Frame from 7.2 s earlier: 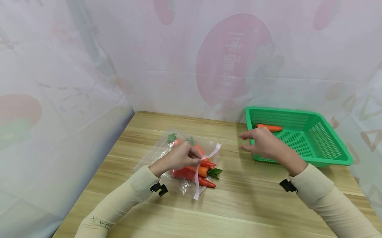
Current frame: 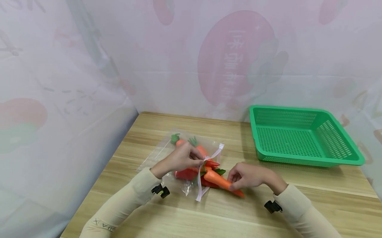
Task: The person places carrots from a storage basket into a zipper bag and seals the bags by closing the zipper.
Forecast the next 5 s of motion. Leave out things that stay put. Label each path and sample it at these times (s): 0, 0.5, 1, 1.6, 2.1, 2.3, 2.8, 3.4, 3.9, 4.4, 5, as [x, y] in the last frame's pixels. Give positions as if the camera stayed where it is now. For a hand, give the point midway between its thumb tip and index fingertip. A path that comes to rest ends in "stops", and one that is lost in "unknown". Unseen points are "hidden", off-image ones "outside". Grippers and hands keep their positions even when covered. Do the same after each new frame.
orange carrot with green leaves: [220, 181] [215, 176] [210, 171] [207, 173] [205, 175] [198, 176] [198, 176] [198, 176] [198, 176] [198, 176] hidden
left hand: [199, 163] [199, 161] [199, 160] [199, 161] [200, 162] [199, 162] [199, 163] [197, 165] [188, 190] [190, 193] unknown
right hand: [225, 188] [217, 182] [208, 175] [199, 173] [200, 171] [211, 158] [218, 146] stops

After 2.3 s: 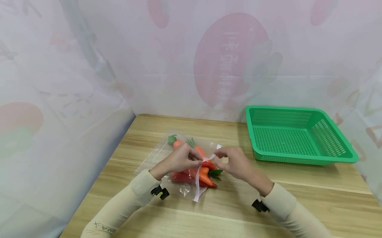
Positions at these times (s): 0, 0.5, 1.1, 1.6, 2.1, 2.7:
left hand: [197, 163] [197, 164] [195, 166] [186, 191] [188, 194] unknown
right hand: [208, 159] [215, 146] stops

